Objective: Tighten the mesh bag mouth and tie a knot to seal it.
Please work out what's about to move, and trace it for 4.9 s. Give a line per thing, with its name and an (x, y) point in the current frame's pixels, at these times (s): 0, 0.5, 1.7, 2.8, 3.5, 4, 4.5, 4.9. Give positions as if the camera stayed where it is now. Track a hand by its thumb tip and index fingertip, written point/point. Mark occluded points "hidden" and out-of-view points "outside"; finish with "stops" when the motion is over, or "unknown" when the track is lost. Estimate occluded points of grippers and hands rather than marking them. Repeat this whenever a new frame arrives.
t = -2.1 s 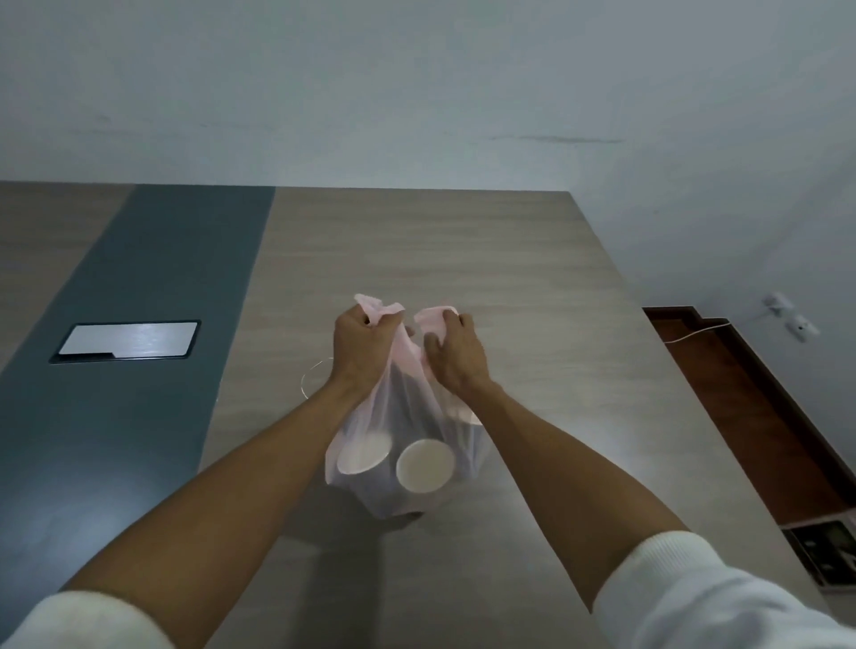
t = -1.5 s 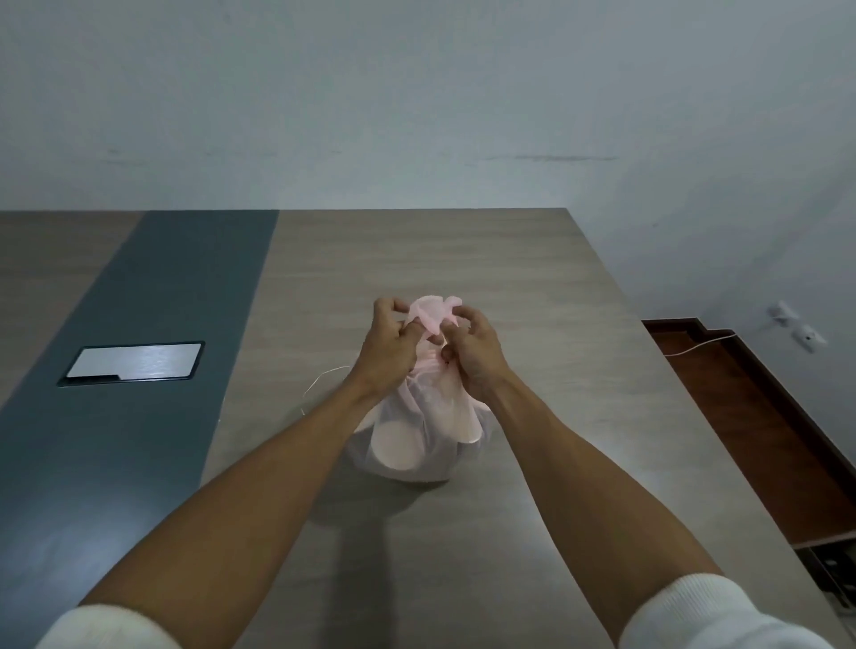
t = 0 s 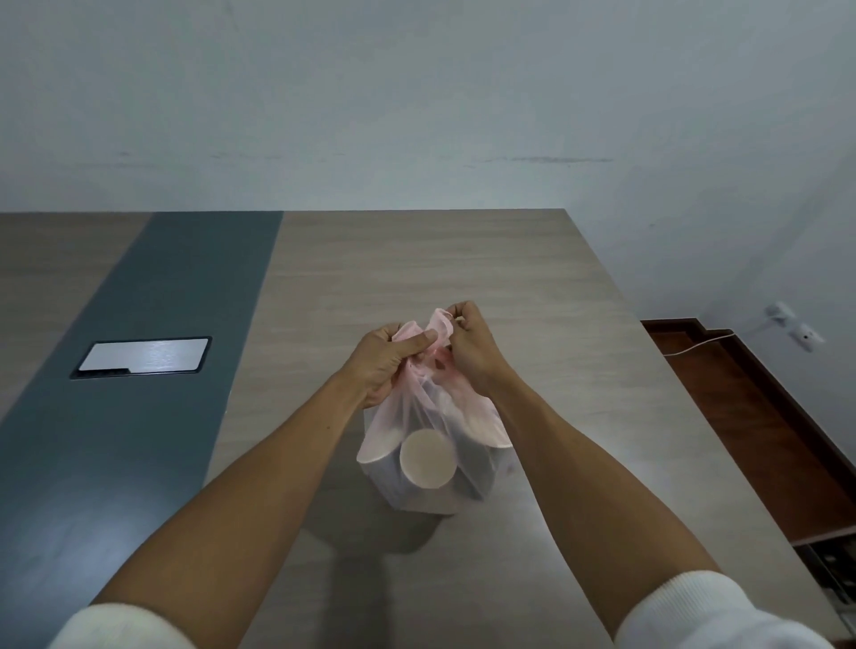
pink mesh bag of paper cups: (433, 428) (436, 432) (416, 421) (430, 436) (427, 439) (429, 439) (418, 443) (408, 448)
left hand: (439, 338)/(429, 343) (434, 341)/(409, 356) (381, 354)/(356, 371) (418, 356)/(425, 358) (425, 356)/(432, 363) (423, 375)/(438, 360) (417, 359)/(416, 375) (407, 385)/(412, 389)
right hand: (441, 319)/(445, 323) (448, 306)/(456, 312) (472, 370)/(475, 384) (448, 360)/(444, 358) (428, 365)/(428, 356) (444, 356)/(443, 360) (449, 370)/(453, 390) (417, 386)/(430, 396)

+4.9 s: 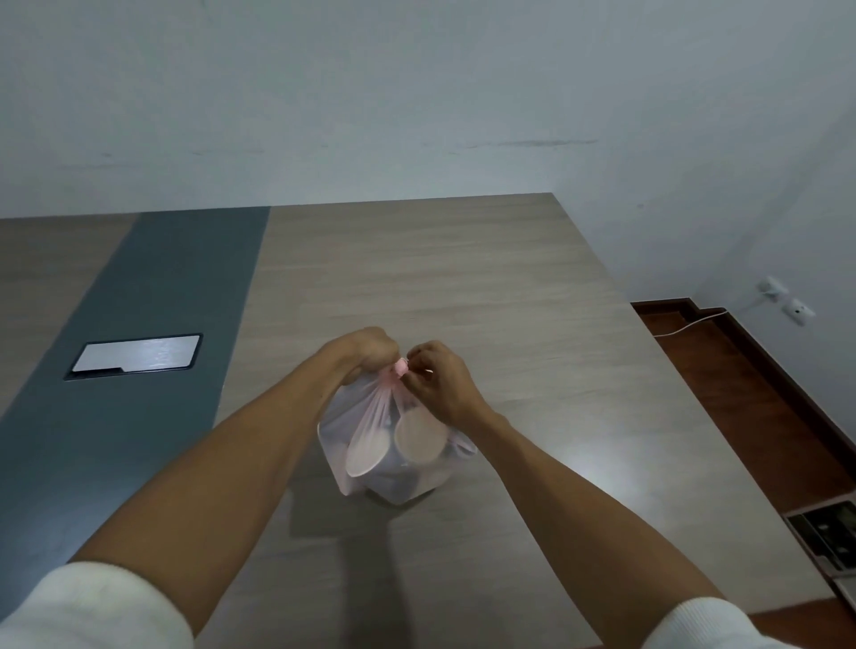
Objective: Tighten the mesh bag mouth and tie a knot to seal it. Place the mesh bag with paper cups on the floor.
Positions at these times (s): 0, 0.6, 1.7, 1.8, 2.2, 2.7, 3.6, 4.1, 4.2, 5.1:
pink mesh bag of paper cups: (395, 431) (400, 421) (446, 411) (467, 406) (633, 434) outside outside outside outside outside
left hand: (391, 370)/(396, 373) (384, 354)/(362, 356) (381, 388)/(410, 404) (404, 381)/(431, 396) (628, 409)/(643, 427) outside outside outside outside outside
right hand: (401, 369)/(415, 380) (426, 372)/(435, 383) (510, 396)/(480, 398) (539, 394)/(507, 396) (806, 487)/(754, 471) outside outside outside outside outside

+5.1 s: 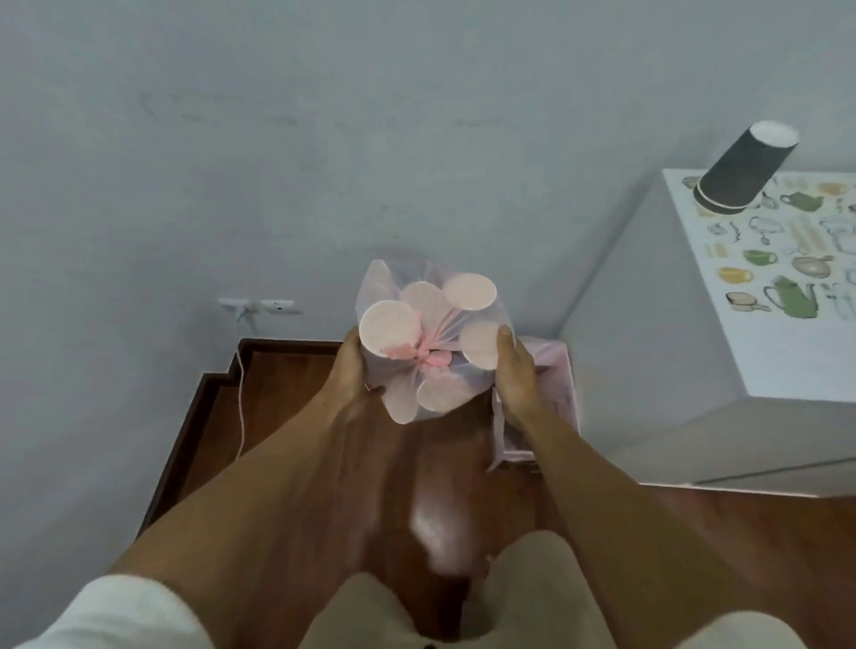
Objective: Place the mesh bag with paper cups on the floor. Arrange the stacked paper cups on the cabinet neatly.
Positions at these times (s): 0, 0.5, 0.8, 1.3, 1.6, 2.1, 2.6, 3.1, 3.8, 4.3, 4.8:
pink mesh bag of paper cups: (429, 341) (437, 370) (442, 387) (451, 389) (444, 392) (448, 393) (448, 393) (448, 393) hidden hidden hidden
left hand: (369, 332)/(391, 338) (401, 368)/(412, 373) (412, 385)/(418, 389) (417, 393)/(423, 401) (417, 388)/(419, 395) (398, 326)/(385, 325) (475, 244)/(445, 237) (841, 254)/(744, 237) outside outside outside
right hand: (502, 329)/(484, 336) (468, 392)/(471, 386) (467, 404)/(471, 400) (460, 408)/(472, 405) (457, 396)/(464, 387) (471, 353)/(470, 343) (576, 306)/(557, 296) outside outside outside outside

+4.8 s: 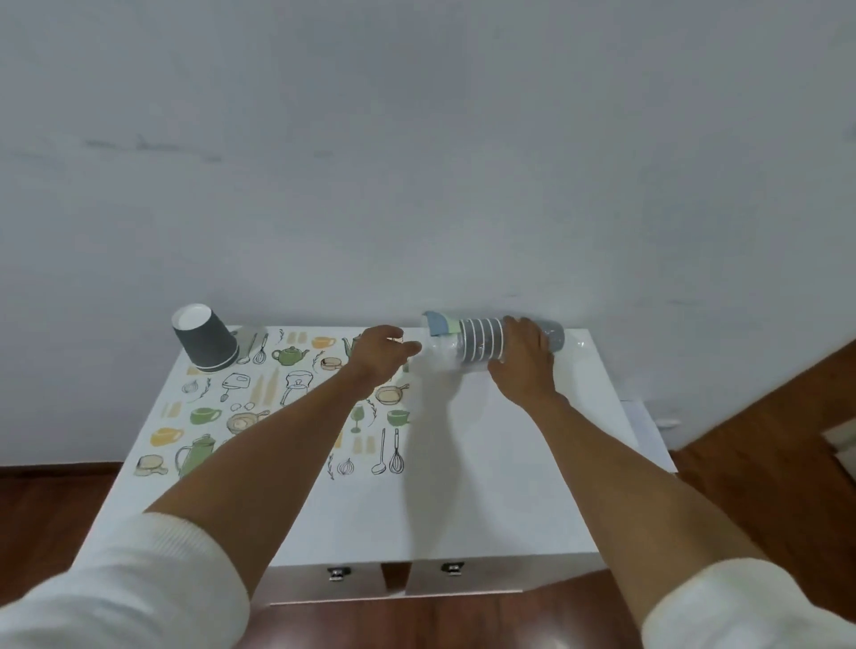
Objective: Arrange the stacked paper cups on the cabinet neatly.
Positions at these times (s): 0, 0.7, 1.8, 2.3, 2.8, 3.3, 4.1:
stack of grey paper cups: (473, 340) (439, 342) (346, 376) (344, 380) (327, 380) (324, 383) (190, 280)
stack of grey paper cups: (527, 337) (484, 356) (408, 371) (401, 375) (400, 376) (385, 383) (359, 358)
clear plastic cup packaging: (487, 339) (455, 347) (393, 370) (393, 374) (414, 373) (426, 382) (372, 361)
left hand: (420, 347)/(401, 338) (395, 333)/(407, 322) (318, 386)/(329, 348) (329, 402)/(327, 351) (317, 410)/(321, 354) (345, 407)/(343, 360) (235, 306)/(195, 274)
right hand: (497, 363)/(508, 324) (500, 379)/(499, 345) (463, 374)/(445, 353) (426, 409)/(394, 325) (450, 386)/(438, 345) (387, 398)/(362, 354) (350, 376)/(341, 329)

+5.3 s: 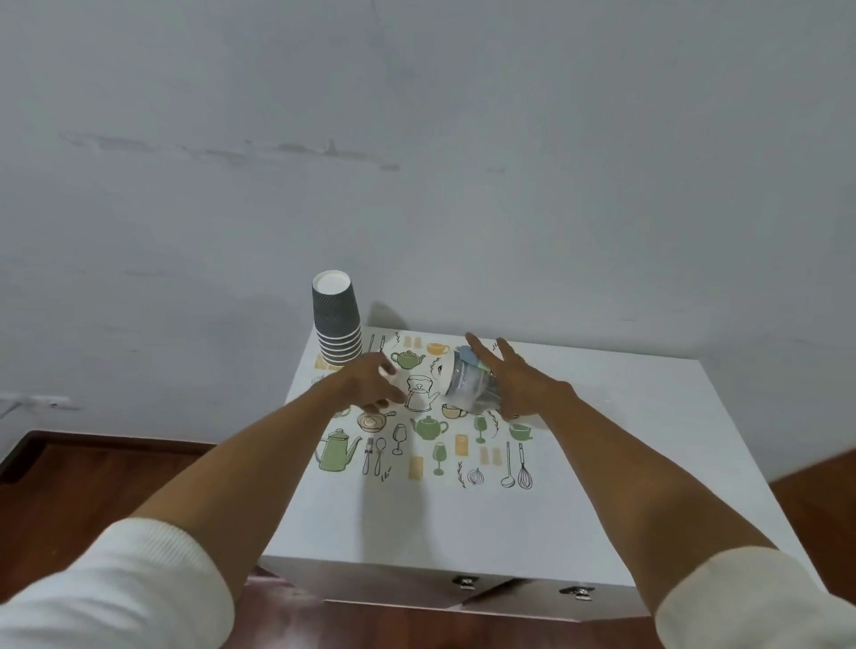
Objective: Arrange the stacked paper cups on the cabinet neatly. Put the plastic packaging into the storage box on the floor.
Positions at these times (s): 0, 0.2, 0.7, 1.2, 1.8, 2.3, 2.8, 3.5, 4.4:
stack of grey paper cups: (479, 384) (473, 386) (468, 385) (397, 272) (331, 263) (334, 279) stops
clear plastic cup packaging: (492, 385) (500, 386) (509, 384) (477, 358) (439, 357) (441, 362) (474, 356) (454, 359) (349, 456)
left hand: (402, 404)/(391, 383) (448, 418)/(443, 346) (462, 409)/(449, 367) (412, 308)/(378, 278) (352, 299)/(319, 265) (355, 321)/(304, 291) (422, 375)/(389, 347) (414, 366)/(419, 353) (338, 475)/(327, 452)
right hand: (510, 415)/(470, 335) (516, 402)/(482, 340) (535, 378)/(528, 374) (486, 362)/(497, 341) (455, 359)/(469, 346) (455, 365)/(471, 351) (465, 343)/(469, 349) (483, 369)/(484, 348) (370, 461)/(384, 433)

